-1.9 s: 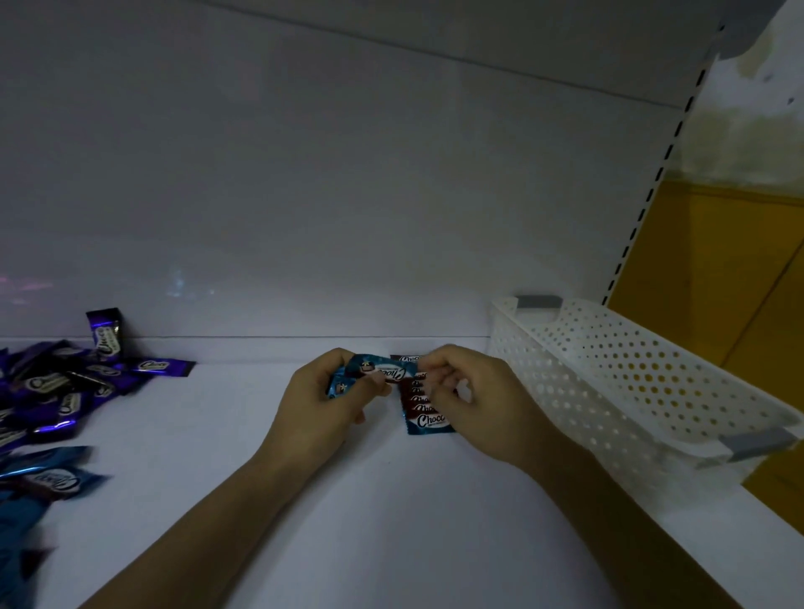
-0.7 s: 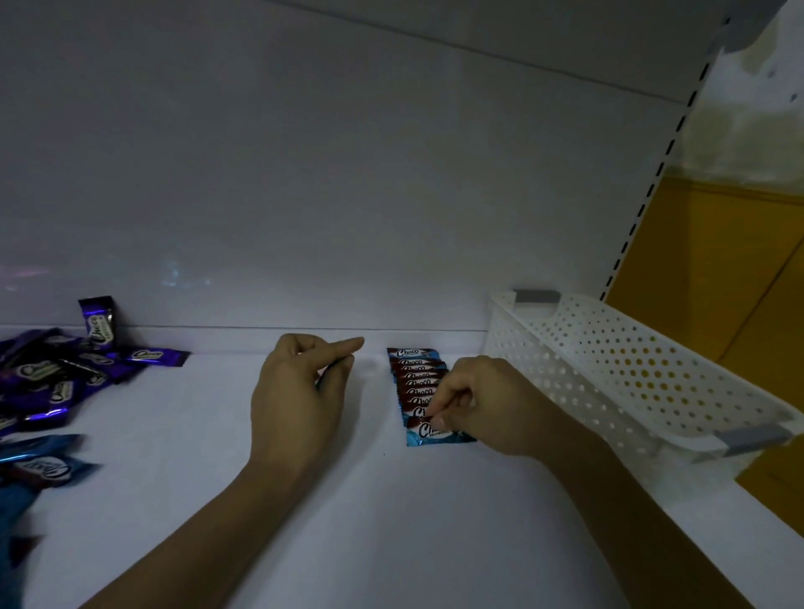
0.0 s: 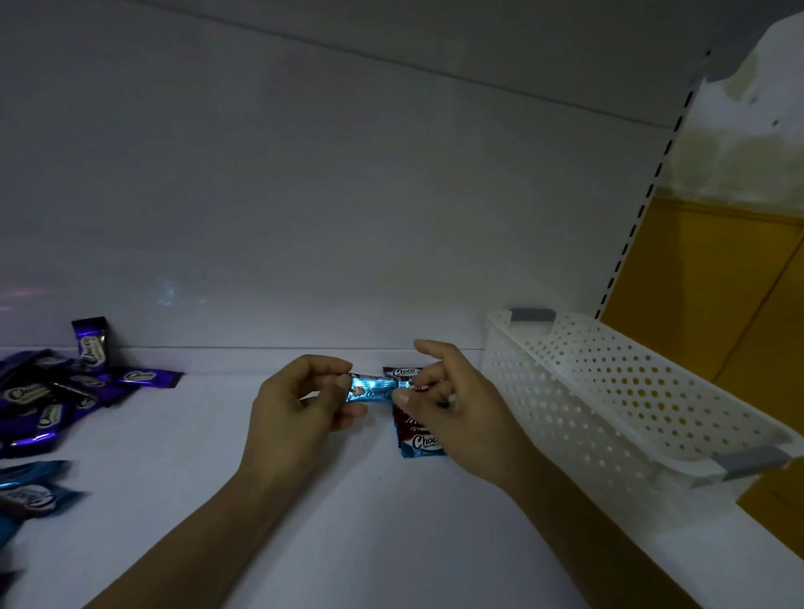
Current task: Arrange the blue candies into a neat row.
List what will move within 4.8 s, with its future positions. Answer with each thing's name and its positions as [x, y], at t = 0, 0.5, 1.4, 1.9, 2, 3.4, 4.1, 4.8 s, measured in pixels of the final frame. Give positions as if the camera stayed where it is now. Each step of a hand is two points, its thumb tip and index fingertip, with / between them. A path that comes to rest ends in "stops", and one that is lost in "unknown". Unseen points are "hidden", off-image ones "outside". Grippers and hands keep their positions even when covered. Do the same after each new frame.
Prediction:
blue Choco candy: [378, 389] [394, 380] [437, 456] stops
pile of blue candies: [28, 500] [28, 500] [28, 500] [28, 500] [28, 500] outside outside [229, 490]
left hand: [340, 375]/[350, 370] [363, 394]/[379, 392] [341, 378]/[358, 378] [345, 377]/[358, 372] [347, 380]/[361, 377] outside outside/[108, 527] [300, 516]/[260, 393]
right hand: [401, 385]/[406, 343] [397, 390]/[391, 391] [440, 444]/[433, 435] [439, 434]/[444, 431] [440, 414]/[441, 414] outside/[2, 469] [60, 536]/[80, 528] [277, 368]/[263, 367]

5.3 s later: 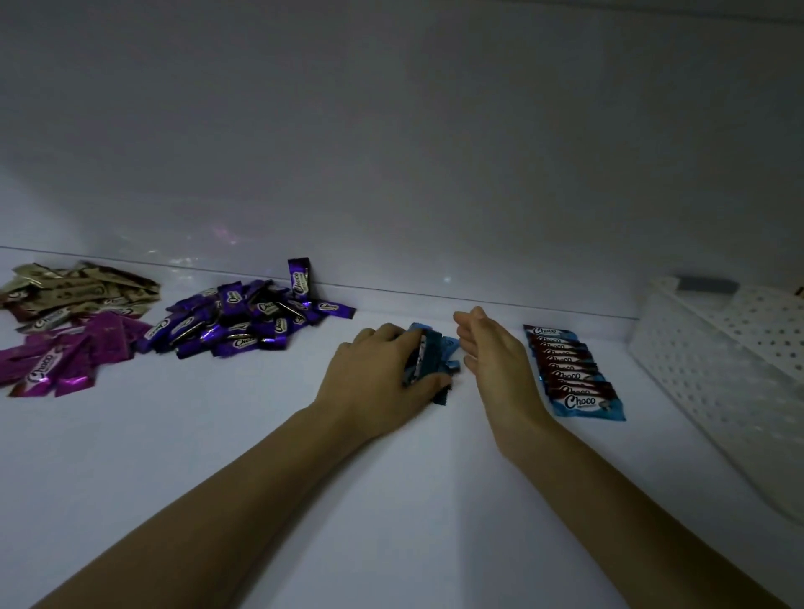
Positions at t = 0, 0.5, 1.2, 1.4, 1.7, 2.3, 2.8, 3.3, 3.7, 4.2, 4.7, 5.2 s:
pile of blue candies: [427, 359] [393, 377] [390, 397] stops
blue Choco candy: hidden hidden [399, 361] [410, 353] [466, 310] [589, 490] [602, 438] [590, 414] stops
blue Choco candy: hidden hidden hidden hidden hidden [506, 403] [507, 409] [504, 411] [524, 403] [548, 389] [598, 452] [600, 447]
blue Choco candy: hidden hidden hidden hidden hidden hidden hidden hidden [490, 378] [487, 369] [477, 367] [478, 369]
left hand: [445, 369]/[426, 328] [381, 305]/[385, 293] [387, 284]/[393, 294] [390, 288]/[399, 295] [392, 293]/[407, 306] [506, 407]/[498, 417] [512, 420]/[524, 403] [508, 426]/[521, 408] [514, 395]/[516, 412] [515, 380]/[525, 406] [505, 380]/[514, 401] [506, 385]/[512, 402]
right hand: [469, 310]/[452, 313] [435, 356]/[441, 326] [412, 361]/[397, 348] [414, 360]/[405, 354] [470, 308]/[478, 312] [583, 468]/[585, 452] [601, 433]/[590, 409] [591, 408]/[589, 380] [587, 403]/[587, 382] [582, 406]/[585, 430] [577, 455]/[587, 455] [596, 436]/[585, 418]

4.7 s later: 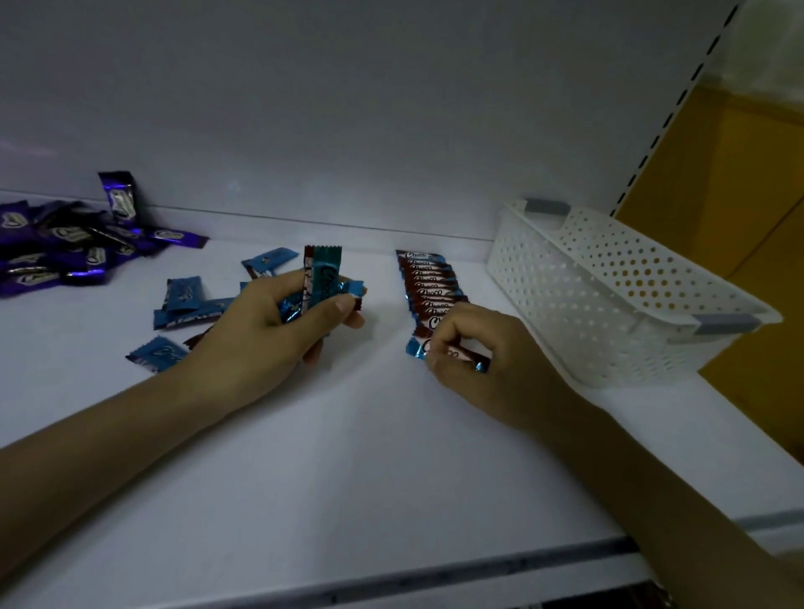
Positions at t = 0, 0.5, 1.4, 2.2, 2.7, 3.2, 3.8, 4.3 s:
blue Choco candy: [447, 353] [453, 351] [446, 334] [444, 331] [444, 331] hidden hidden hidden
blue Choco candy: [322, 279] [323, 280] [341, 283] [495, 311] [463, 319] [454, 349] [451, 344] [435, 345]
blue Choco candy: hidden hidden hidden [363, 330] [348, 317] [349, 316] [363, 314] [401, 318]
left hand: [351, 289]/[366, 312] [351, 294]/[363, 313] [372, 306]/[383, 308] [390, 323]/[379, 338] [367, 309]/[360, 325] [366, 307]/[359, 320] [369, 313]/[382, 316] [380, 320]/[403, 321]
right hand: [427, 357]/[435, 355] [448, 341]/[440, 326] [447, 311]/[444, 305] [485, 289]/[504, 305] [466, 311]/[475, 302] [454, 325]/[456, 327] [449, 319]/[453, 313] [422, 325]/[423, 327]

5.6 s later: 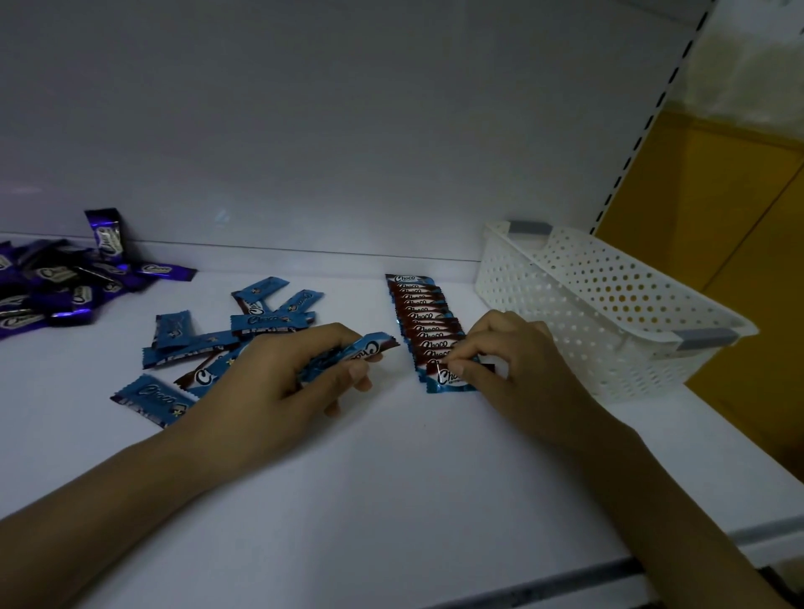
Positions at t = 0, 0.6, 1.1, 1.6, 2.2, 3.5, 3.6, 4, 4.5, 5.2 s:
pile of blue candies: [211, 349] [211, 349] [211, 349] [211, 349] [211, 349] [211, 349] [211, 349] [211, 349] [211, 349] [230, 331]
blue Choco candy: [362, 350] [373, 351] [455, 321] [460, 388] [455, 390] hidden hidden hidden hidden hidden
blue Choco candy: hidden hidden [337, 358] [339, 341] [324, 347] [460, 405] [460, 402] [461, 398] stops
left hand: [366, 361]/[377, 378] [377, 367]/[356, 385] [370, 363]/[390, 357] [357, 350]/[373, 344] [362, 352]/[380, 343] [362, 363]/[364, 358] [369, 368]/[368, 363] [366, 375]/[367, 359] [355, 352]/[338, 330] [281, 350]/[251, 281]
right hand: [448, 357]/[443, 357] [428, 354]/[435, 348] [453, 326]/[468, 321] [448, 378]/[446, 372] [439, 382]/[449, 377] [458, 396]/[449, 383] [457, 395]/[449, 381] [457, 388]/[450, 374] [478, 352]/[475, 339] [239, 271]/[247, 309]

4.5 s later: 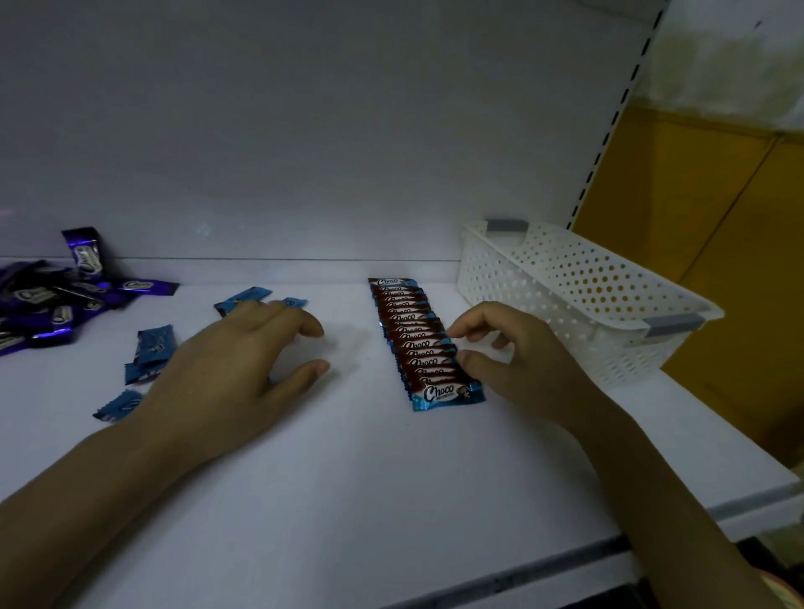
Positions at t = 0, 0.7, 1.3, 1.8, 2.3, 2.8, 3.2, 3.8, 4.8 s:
pile of blue candies: [157, 357] [208, 342] [216, 340] [183, 344] [122, 360] [188, 351] stops
blue Choco candy: hidden hidden hidden hidden [115, 228] [204, 260] [283, 267] [315, 220] [449, 409]
blue Choco candy: hidden hidden hidden hidden hidden [207, 316] [228, 321] [240, 310] [311, 381]
blue Choco candy: hidden hidden hidden hidden [91, 230] [173, 267] [199, 275] [204, 273] [296, 325]
blue Choco candy: hidden hidden hidden hidden hidden [196, 361] [212, 363] hidden [284, 420]
left hand: [334, 356]/[319, 335] [265, 359]/[232, 292] [281, 360]/[255, 304] [212, 288]/[210, 287] [108, 243]/[110, 238] [199, 274]/[204, 277] [227, 284]/[225, 281] [234, 284]/[237, 282] [317, 348]/[315, 344]
right hand: [458, 350]/[453, 338] [219, 282]/[230, 320] [248, 274]/[239, 281] [277, 257]/[249, 272] [108, 409]/[141, 353] [254, 269]/[225, 269] [279, 244]/[269, 263] [297, 223]/[301, 184] [442, 395]/[443, 386]

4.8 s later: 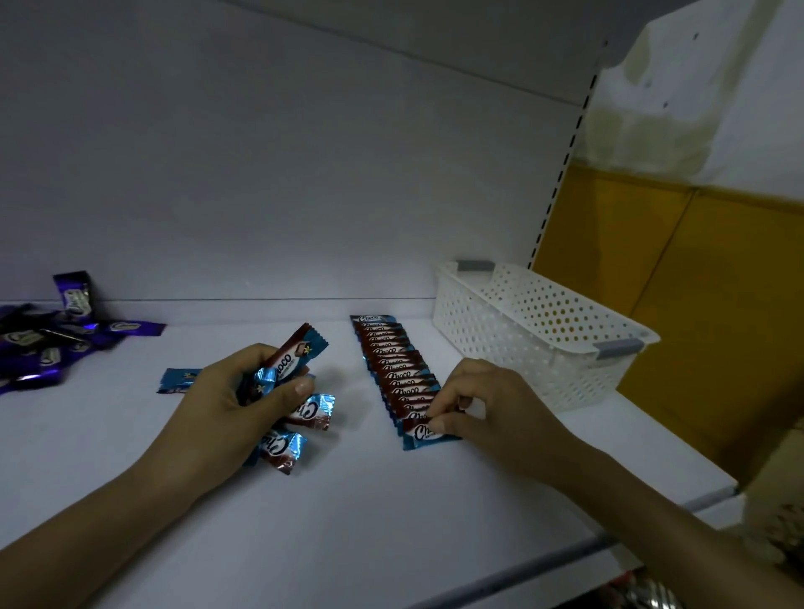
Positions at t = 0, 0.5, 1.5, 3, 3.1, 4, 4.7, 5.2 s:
blue Choco candy: [305, 409] [316, 412] [445, 448] [431, 450] hidden hidden hidden hidden
blue Choco candy: [290, 358] [291, 360] [327, 393] [383, 422] [424, 447] [435, 461] stops
blue Choco candy: [279, 448] [281, 461] [288, 489] [294, 498] [292, 491] [301, 456] [389, 408] [462, 487]
blue Choco candy: [259, 384] hidden hidden [298, 417] [293, 416] [284, 395] [272, 390] [293, 423]
left hand: [310, 379]/[307, 375] [318, 383]/[318, 377] [334, 403]/[341, 402] [344, 427]/[345, 411] [337, 429]/[340, 407] [330, 393]/[326, 383] [318, 380]/[310, 394] [342, 426]/[340, 415]
right hand: [425, 420]/[425, 412] [314, 419]/[323, 409] [448, 443]/[437, 434] [398, 418]/[394, 417] [433, 433]/[427, 431] [403, 427]/[420, 416] [392, 406]/[399, 403] [449, 495]/[444, 471]

